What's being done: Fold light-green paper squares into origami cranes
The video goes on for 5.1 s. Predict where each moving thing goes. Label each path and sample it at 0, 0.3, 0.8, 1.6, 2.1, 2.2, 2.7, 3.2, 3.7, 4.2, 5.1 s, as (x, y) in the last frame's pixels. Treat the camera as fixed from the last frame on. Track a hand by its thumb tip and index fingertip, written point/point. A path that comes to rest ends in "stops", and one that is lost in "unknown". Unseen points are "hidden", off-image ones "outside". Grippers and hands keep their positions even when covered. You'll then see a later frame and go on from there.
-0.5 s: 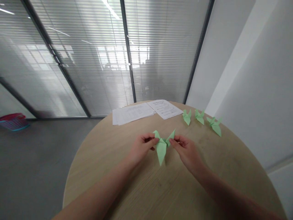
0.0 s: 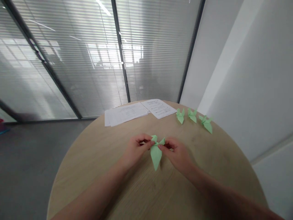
light-green origami crane: (157, 149) (158, 146) (158, 143) (159, 148) (159, 149) (159, 147) (162, 146) (162, 145) (161, 145) (163, 144) (158, 140)
left hand: (156, 143)/(154, 144) (154, 139)/(152, 141) (160, 144)/(157, 150) (161, 149)/(156, 150) unknown
right hand: (159, 146)/(161, 150) (162, 142)/(163, 148) (163, 144)/(162, 145) (160, 138)/(155, 148) (160, 141)/(159, 141) (160, 142)/(159, 142) (162, 139)/(164, 146) (164, 137)/(165, 143) (163, 138)/(164, 146) (164, 136)/(166, 143) (161, 144)/(160, 143)

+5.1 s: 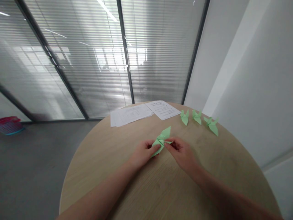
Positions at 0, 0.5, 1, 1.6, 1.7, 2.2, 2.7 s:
light-green origami crane: (162, 141) (161, 144) (161, 142) (165, 147) (166, 147) (165, 146) (160, 142)
left hand: (162, 144)/(159, 151) (157, 142)/(158, 143) (164, 146)/(160, 148) (167, 152)/(163, 159) (168, 153)/(162, 159) (166, 150)/(161, 157) (163, 143)/(159, 152)
right hand: (165, 145)/(164, 143) (166, 144)/(164, 145) (166, 145)/(164, 144) (168, 137)/(170, 146) (170, 137)/(171, 146) (171, 135)/(170, 141) (164, 142)/(165, 144)

